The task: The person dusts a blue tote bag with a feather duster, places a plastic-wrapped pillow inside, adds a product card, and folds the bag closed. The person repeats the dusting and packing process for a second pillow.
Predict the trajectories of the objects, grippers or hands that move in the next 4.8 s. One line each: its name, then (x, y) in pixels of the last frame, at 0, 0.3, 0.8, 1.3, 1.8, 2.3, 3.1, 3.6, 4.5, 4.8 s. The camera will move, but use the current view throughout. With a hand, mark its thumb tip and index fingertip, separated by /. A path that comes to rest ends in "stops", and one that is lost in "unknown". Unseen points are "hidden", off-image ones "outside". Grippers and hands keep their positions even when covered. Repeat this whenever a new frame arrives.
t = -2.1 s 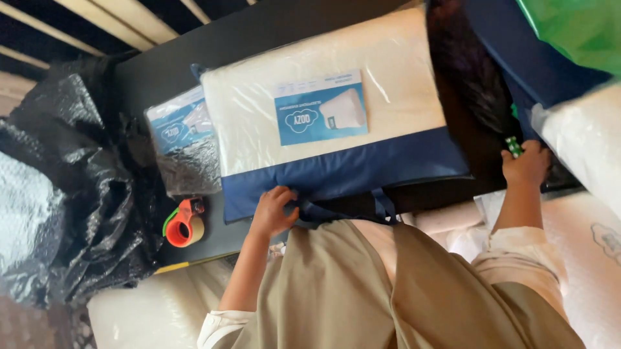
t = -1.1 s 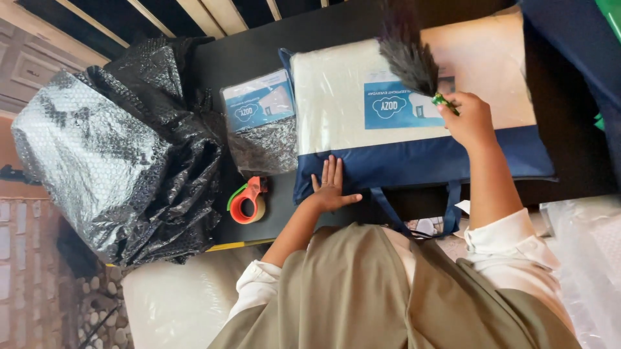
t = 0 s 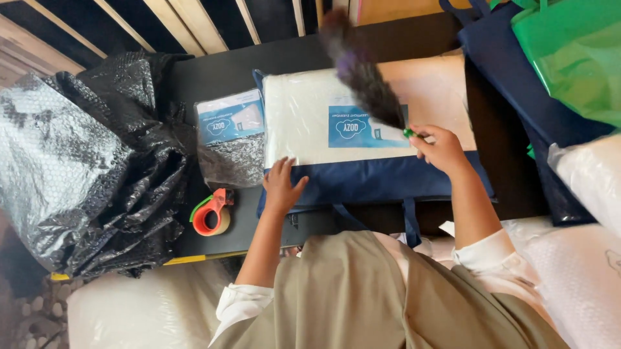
dark feather duster with green handle: (369, 84) (382, 123) (379, 124) (361, 121) (394, 115) (496, 62) (484, 96) (483, 75) (469, 43) (469, 43)
blue tote bag packed with a white pillow: (369, 136) (369, 136) (369, 136) (369, 136) (369, 136) (369, 136) (369, 136) (369, 136) (385, 134) (395, 140)
left hand: (307, 178)/(294, 159) (322, 176)/(294, 149) (321, 175)/(295, 148) (319, 175)/(294, 150) (318, 175)/(294, 148) (319, 175)/(295, 148) (319, 176)/(295, 149) (318, 176)/(295, 148) (247, 170)/(249, 164) (223, 159)/(230, 139)
right hand: (411, 139)/(412, 129) (444, 157)/(440, 148) (445, 165)/(441, 156) (437, 180)/(432, 170) (455, 193)/(446, 182) (488, 185)/(484, 170) (489, 181)/(481, 171) (490, 180)/(487, 168) (540, 155)/(538, 163) (567, 127)/(576, 99)

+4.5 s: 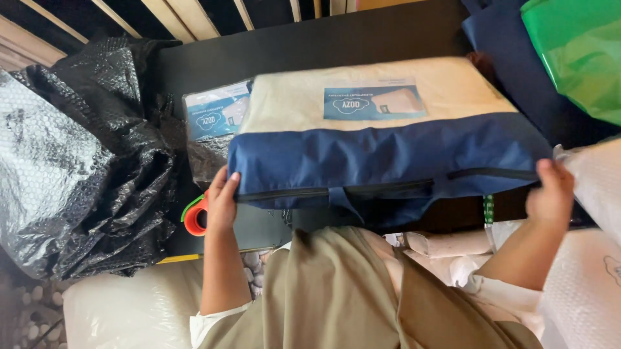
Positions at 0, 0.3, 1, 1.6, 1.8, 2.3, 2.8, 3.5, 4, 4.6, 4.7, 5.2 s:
dark feather duster with green handle: (485, 74) (485, 74) (485, 74) (485, 74) (485, 74) (460, 131) (263, 202) (248, 146) (250, 168) (361, 129) (422, 102) (397, 93)
blue tote bag packed with a white pillow: (383, 134) (394, 143) (353, 102) (356, 113) (359, 123) stops
left hand: (236, 175)/(239, 168) (209, 170)/(217, 145) (271, 164)/(255, 163) (266, 174)/(250, 170) (266, 183)/(252, 177) (266, 185)/(244, 176) (281, 195)/(273, 181) (287, 191)/(257, 163) (288, 189)/(258, 162) (290, 189)/(258, 162) (290, 187)/(258, 161) (299, 173)/(272, 150)
right hand: (543, 160)/(542, 168) (575, 135)/(588, 104) (460, 144)/(464, 161) (463, 170)/(464, 154) (474, 189)/(494, 169) (497, 202)/(513, 181) (387, 189)/(380, 181) (379, 156)/(376, 146) (374, 172)/(365, 157) (435, 163)/(429, 150) (444, 149)/(443, 134) (438, 151)/(435, 138)

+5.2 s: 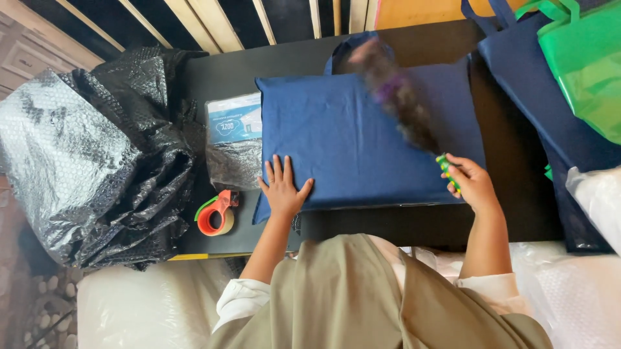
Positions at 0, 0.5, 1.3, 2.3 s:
dark feather duster with green handle: (406, 107) (366, 130) (512, 120) (513, 129)
right hand: (450, 168)/(447, 155) (435, 179)/(431, 168) (520, 200)/(526, 189) (514, 204)/(520, 192)

